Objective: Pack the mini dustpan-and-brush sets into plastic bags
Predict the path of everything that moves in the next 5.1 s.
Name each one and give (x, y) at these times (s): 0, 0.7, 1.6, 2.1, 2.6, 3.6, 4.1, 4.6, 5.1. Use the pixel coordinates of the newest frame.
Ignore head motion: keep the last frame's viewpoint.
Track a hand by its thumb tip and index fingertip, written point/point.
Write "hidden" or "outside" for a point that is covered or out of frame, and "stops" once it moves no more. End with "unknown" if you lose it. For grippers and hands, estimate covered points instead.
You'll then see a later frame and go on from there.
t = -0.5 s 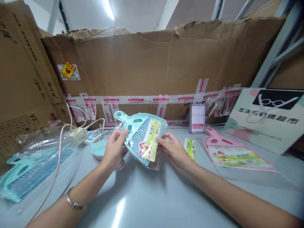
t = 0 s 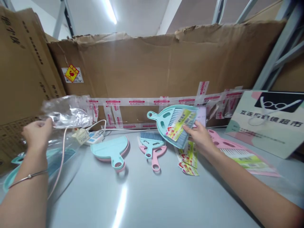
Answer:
teal mini dustpan: (175, 124) (158, 138) (114, 136) (116, 140) (111, 140) stops
teal brush with blue bristles: (170, 120) (155, 136) (154, 142) stops
yellow-green label card: (181, 125) (171, 133) (190, 151) (190, 151) (190, 151) hidden hidden hidden hidden
clear plastic bag: (114, 140) (51, 137) stops
pink mini dustpan: (235, 156) (235, 156) (235, 156) (235, 156) (204, 149) (143, 137) (145, 132) (153, 133) (158, 135)
pink brush with white bristles: (229, 149) (229, 149) (229, 149) (229, 149) (199, 142) (141, 130) (142, 127) (151, 130) (156, 131)
yellow-green label card: (247, 163) (247, 163) (247, 163) (247, 163) (211, 160) (150, 154) hidden hidden hidden
clear plastic bag: (247, 165) (247, 165) (247, 165) (247, 165) (204, 156) (146, 145) (150, 144) (155, 139) (157, 139)
right hand: (181, 126)/(184, 122) (174, 130)/(175, 125) (158, 150)/(148, 146) unknown

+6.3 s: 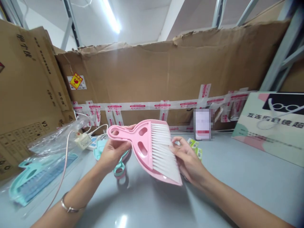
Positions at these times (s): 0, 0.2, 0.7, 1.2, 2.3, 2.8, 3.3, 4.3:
pink mini dustpan: (153, 149) (154, 153) (156, 174) (137, 173) (149, 168) (145, 180) (148, 180) (161, 176)
pink brush with white bristles: (152, 147) (154, 152) (161, 172) (169, 151) hidden (143, 181) (146, 174) (161, 169)
left hand: (135, 142)/(135, 130) (139, 153)/(137, 140) (148, 175)/(152, 157) (127, 144)/(130, 133) (144, 157)/(149, 145) (146, 166)/(151, 151) (147, 172)/(152, 153) (155, 161)/(157, 151)
right hand: (172, 144)/(176, 142) (179, 142)/(180, 135) (159, 166)/(157, 161) (168, 147)/(173, 148) unknown

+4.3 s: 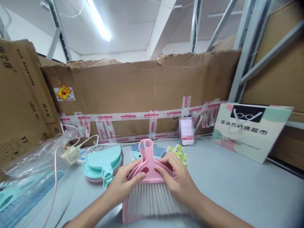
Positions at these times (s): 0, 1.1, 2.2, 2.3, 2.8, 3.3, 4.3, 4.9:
pink mini dustpan: (151, 187) (155, 191) (157, 193) (159, 195) (159, 197) (160, 199) (145, 185) (134, 187)
pink brush with white bristles: (151, 180) (154, 183) (155, 186) (156, 188) (157, 190) (157, 192) (147, 183) (150, 178)
left hand: (145, 173)/(147, 162) (142, 172)/(143, 165) (139, 178)/(143, 167) (140, 179)/(143, 168) (141, 181)/(143, 171) (143, 182)/(144, 176) (139, 173)/(138, 173) (120, 166)/(124, 158)
right hand: (159, 166)/(158, 168) (149, 158)/(146, 164) (147, 163)/(148, 167) (146, 165)/(145, 165) (144, 166)/(145, 166) (143, 167)/(146, 169) (142, 186)/(147, 178) (151, 178)/(154, 179)

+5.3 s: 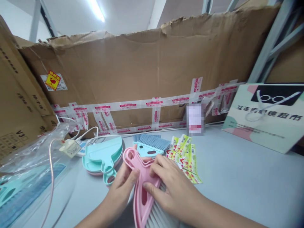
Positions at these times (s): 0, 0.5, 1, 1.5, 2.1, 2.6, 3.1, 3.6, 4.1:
pink mini dustpan: (145, 193) (146, 195) (149, 200) (148, 201) (149, 202) (150, 201) (151, 192) (141, 176) (136, 165)
pink brush with white bristles: (152, 193) (150, 193) (144, 196) (143, 198) (144, 199) (146, 197) (148, 187) (140, 168) (131, 156)
yellow-green label card: hidden hidden hidden hidden hidden hidden (181, 150) (169, 160) (143, 167)
left hand: (138, 165)/(139, 147) (138, 164)/(141, 152) (144, 163)/(143, 161) (144, 162)/(142, 164) (144, 162)/(143, 162) (145, 169)/(144, 160) (144, 169)/(145, 162) (129, 155)/(134, 151) (130, 157)/(134, 151)
right hand: (147, 182)/(152, 182) (146, 179)/(149, 180) (145, 172)/(141, 177) (145, 173)/(140, 178) (147, 180)/(139, 167) (154, 176)/(147, 162) (180, 151)/(181, 155) (169, 157)/(158, 150) (148, 219)/(136, 172)

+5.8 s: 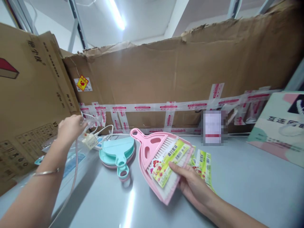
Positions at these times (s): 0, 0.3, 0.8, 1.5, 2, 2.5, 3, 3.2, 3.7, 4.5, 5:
pink mini dustpan: (163, 161) (171, 152) (184, 151) (175, 169) (174, 167) (174, 167) (172, 169) (170, 172) (168, 172) (168, 171) (174, 165)
pink brush with white bristles: (158, 153) (165, 144) (178, 144) (167, 162) (168, 159) (168, 158) (166, 160) (164, 162) (162, 162) (162, 162) (168, 155)
yellow-green label card: (169, 161) (178, 152) (191, 152) (182, 169) (181, 170) (177, 170) (176, 172) (174, 178) (174, 182) (175, 180) (181, 174)
clear plastic bag: (83, 125) (87, 96) (147, 152) (131, 151) (146, 136) (151, 146) (153, 151) (152, 154) (155, 156) (158, 159) (164, 154)
left hand: (85, 119)/(82, 119) (87, 103)/(91, 100) (139, 161)/(146, 164) (132, 146)/(132, 149) (140, 159)/(146, 155) (150, 176)/(156, 169) (151, 177)/(158, 169) (149, 174)/(156, 168) (148, 171)/(155, 167) (158, 188)/(165, 181) (143, 150)/(145, 158)
right hand: (169, 161)/(165, 153) (176, 152)/(174, 144) (189, 152)/(186, 146) (182, 164)/(174, 160) (181, 166)/(174, 162) (178, 167)/(174, 167) (177, 171)/(171, 169) (174, 175)/(167, 167) (173, 179)/(167, 166) (173, 175)/(168, 166) (178, 170)/(175, 161)

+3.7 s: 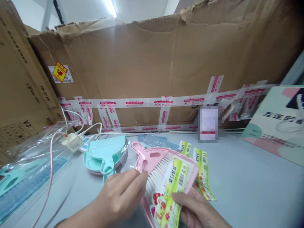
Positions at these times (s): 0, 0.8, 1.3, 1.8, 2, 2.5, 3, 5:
pink mini dustpan: (164, 179) (163, 178) (170, 170) (168, 169) (166, 167) (160, 167) (160, 167) (156, 151)
pink brush with white bristles: (157, 167) (156, 167) (164, 159) (162, 157) (161, 155) (157, 156) (155, 156) (154, 142)
yellow-green label card: (171, 192) (171, 190) (179, 182) (175, 186) (170, 183) (163, 179) (159, 171) (158, 167)
clear plastic bag: (148, 161) (152, 165) (158, 158) (162, 162) (161, 162) (157, 162) (157, 164) (156, 151)
left hand: (140, 182)/(148, 177) (151, 205)/(161, 195) (134, 155)/(136, 163) (157, 184)/(146, 162) (152, 178)/(140, 157) (144, 169)/(139, 155) (137, 160)/(139, 156) (135, 168)/(137, 166)
right hand: (170, 191)/(162, 170) (170, 185)/(164, 170) (176, 179)/(171, 164) (179, 170)/(175, 159) (184, 162)/(180, 155) (182, 161)/(178, 155) (185, 176)/(172, 156) (184, 163)/(177, 149)

